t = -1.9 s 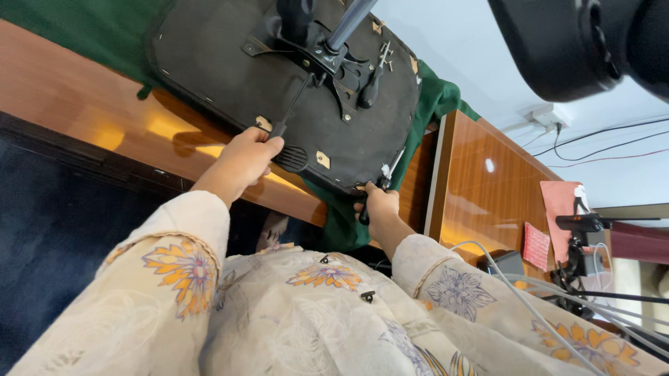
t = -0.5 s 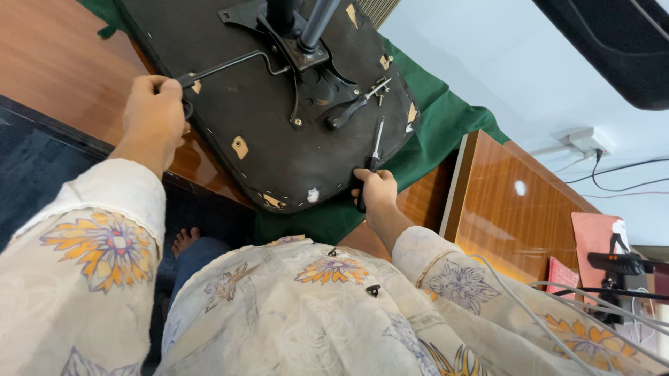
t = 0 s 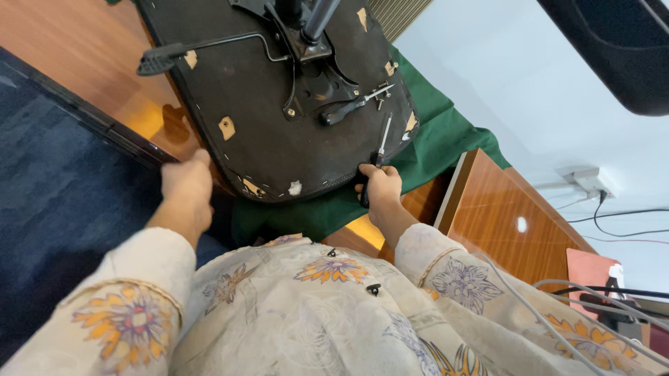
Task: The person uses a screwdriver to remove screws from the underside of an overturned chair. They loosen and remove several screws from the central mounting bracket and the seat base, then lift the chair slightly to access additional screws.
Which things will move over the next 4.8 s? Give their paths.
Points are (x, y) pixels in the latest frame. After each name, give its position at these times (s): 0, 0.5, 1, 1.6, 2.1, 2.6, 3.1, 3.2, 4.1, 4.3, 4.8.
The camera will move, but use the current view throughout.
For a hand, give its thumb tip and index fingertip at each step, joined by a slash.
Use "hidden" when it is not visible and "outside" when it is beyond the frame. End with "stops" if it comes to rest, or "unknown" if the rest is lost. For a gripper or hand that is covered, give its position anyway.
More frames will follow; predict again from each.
black office chair: (282, 78) (283, 71) (275, 77) (286, 63) (285, 60) (305, 59) (289, 45) (280, 41) (234, 51) (229, 54) (239, 59)
thin black-handled screwdriver: (377, 162) (372, 159) (373, 166) (385, 171) (386, 172) (388, 176) (405, 161) (402, 156) (368, 161) (373, 142) (367, 148)
left hand: (203, 146)/(192, 154) (249, 167)/(240, 178) (250, 170)/(239, 180) (199, 133)/(190, 149) (190, 121)/(171, 135) (220, 135)/(188, 141) (229, 135)/(218, 149) (230, 136)/(220, 148) (178, 118)/(153, 119) (200, 120)/(188, 137) (215, 125)/(205, 130)
right hand: (362, 166)/(369, 170) (358, 165)/(364, 168) (361, 173)/(364, 172) (373, 175)/(376, 176) (372, 181)/(375, 179) (377, 182)/(380, 180) (390, 153)/(388, 161) (386, 151)/(387, 158) (349, 160)/(352, 160) (357, 138)/(359, 140) (348, 131)/(356, 141)

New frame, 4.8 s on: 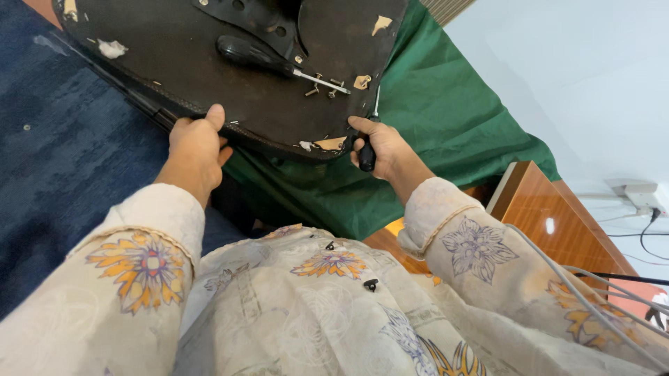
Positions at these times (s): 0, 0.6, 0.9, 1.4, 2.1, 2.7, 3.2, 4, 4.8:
black office chair: (240, 42) (252, 46) (246, 53) (241, 52) (236, 46) (232, 41) (241, 49) (221, 52) (235, 63)
thin black-handled screwdriver: (370, 134) (341, 154) (354, 142) (350, 135) (345, 131) (415, 103) (411, 94) (401, 87) (405, 162)
left hand: (217, 107)/(208, 113) (190, 93)/(166, 88) (225, 109)/(203, 123) (194, 86)/(168, 94) (206, 106)/(188, 120) (105, 71)/(71, 90) (130, 85)/(87, 113) (59, 54)/(56, 71) (114, 113)/(60, 73)
right hand: (350, 116)/(358, 127) (317, 135)/(327, 146) (338, 125)/(341, 131) (333, 125)/(333, 132) (329, 131)/(333, 131) (396, 101)/(403, 98) (389, 99)/(394, 88) (383, 82)/(383, 84) (388, 154)/(389, 154)

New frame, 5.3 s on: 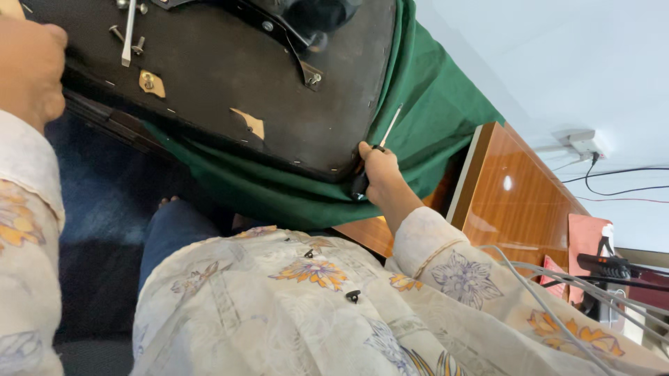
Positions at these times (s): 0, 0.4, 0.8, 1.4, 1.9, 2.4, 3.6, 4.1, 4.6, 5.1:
black office chair: (230, 52) (213, 30) stops
thin black-handled screwdriver: (377, 153) (369, 133) (330, 114) (346, 78) (330, 55) (328, 50) (317, 61) stops
left hand: (81, 57)/(12, 28) (166, 60)/(124, 10) (280, 130)/(277, 94) (264, 138)/(277, 104) (259, 117)/(272, 78) (268, 116)/(282, 82) (315, 91)/(307, 72) (302, 124)/(294, 77) (298, 112)/(292, 79) (291, 124)/(284, 82)
right hand: (363, 144)/(364, 147) (355, 139)/(357, 128) (338, 131)/(337, 102) (350, 74)/(370, 58) (337, 46)/(357, 20) (327, 42)/(348, 14) (316, 49)/(327, 24) (319, 54)/(328, 27) (314, 44)/(329, 20) (315, 50)/(326, 29)

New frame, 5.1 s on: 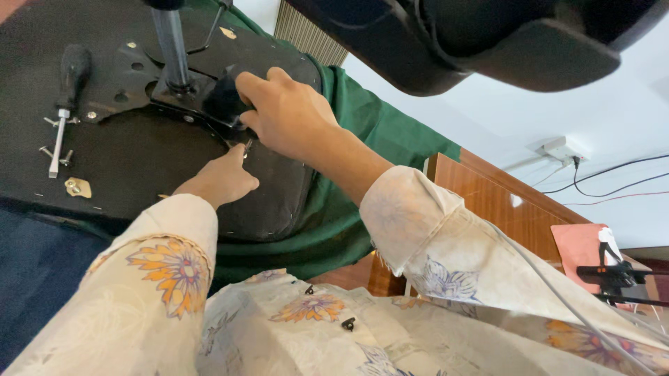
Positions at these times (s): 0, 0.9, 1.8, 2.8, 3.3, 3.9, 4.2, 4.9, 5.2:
left hand: (252, 185)/(237, 146) (247, 188)/(240, 144) (243, 175)/(247, 149) stops
right hand: (248, 122)/(254, 100) (256, 115)/(261, 92) (259, 113)/(259, 95) (258, 110)/(262, 91) (258, 115)/(257, 95) (252, 110)/(261, 95) (257, 115)/(256, 94) (267, 109)/(276, 90) (258, 109)/(265, 92)

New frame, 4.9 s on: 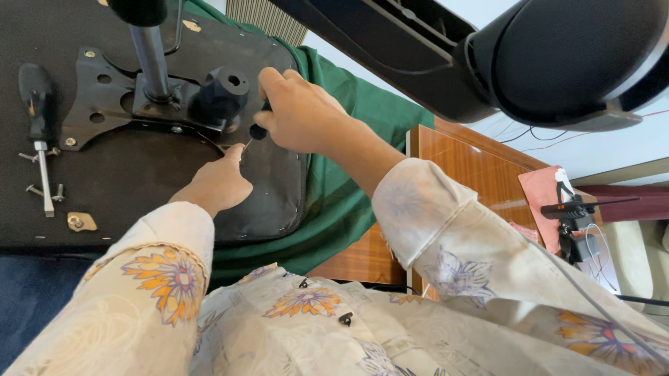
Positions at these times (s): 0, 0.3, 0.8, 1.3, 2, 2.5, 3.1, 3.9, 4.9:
thin black-handled screwdriver: (258, 128) (254, 129) (248, 130) (248, 131) (248, 134) (248, 131) (252, 139) (246, 140) (245, 145)
left hand: (236, 187)/(236, 143) (237, 185)/(237, 143) (236, 186)/(234, 143) (235, 186)/(235, 143) (250, 187)/(233, 142) (262, 138)/(250, 128) (264, 278)/(264, 274) (296, 289)/(291, 284) unknown
right hand: (262, 118)/(270, 97) (254, 119)/(259, 100) (242, 122)/(246, 108) (250, 124)/(246, 103) (245, 129)/(250, 107) (248, 128)/(246, 103) (240, 126)/(249, 100) (243, 136)/(248, 111) (250, 137)/(241, 110)

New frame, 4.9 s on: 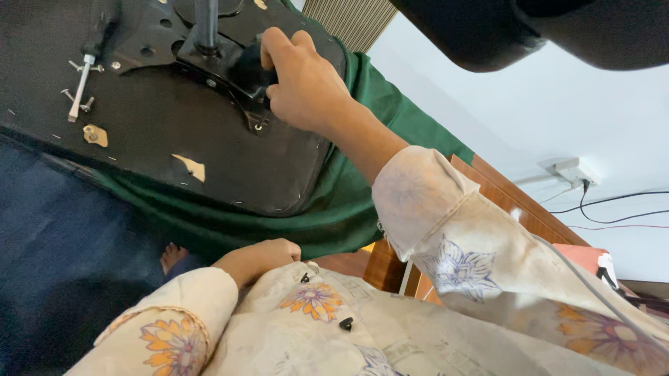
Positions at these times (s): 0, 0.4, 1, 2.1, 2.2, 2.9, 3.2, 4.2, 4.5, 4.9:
thin black-handled screwdriver: (269, 99) (260, 99) (265, 101) (268, 101) (267, 101) (264, 102) (264, 97) (264, 86) (260, 95) (261, 95)
right hand: (275, 93)/(272, 62) (252, 86)/(261, 65) (266, 88)/(256, 68) (274, 85)/(262, 56) (267, 88)/(261, 65) (259, 86)/(263, 67) (266, 83)/(266, 62) (268, 96)/(265, 71) (259, 90)/(267, 70) (259, 97)/(260, 74)

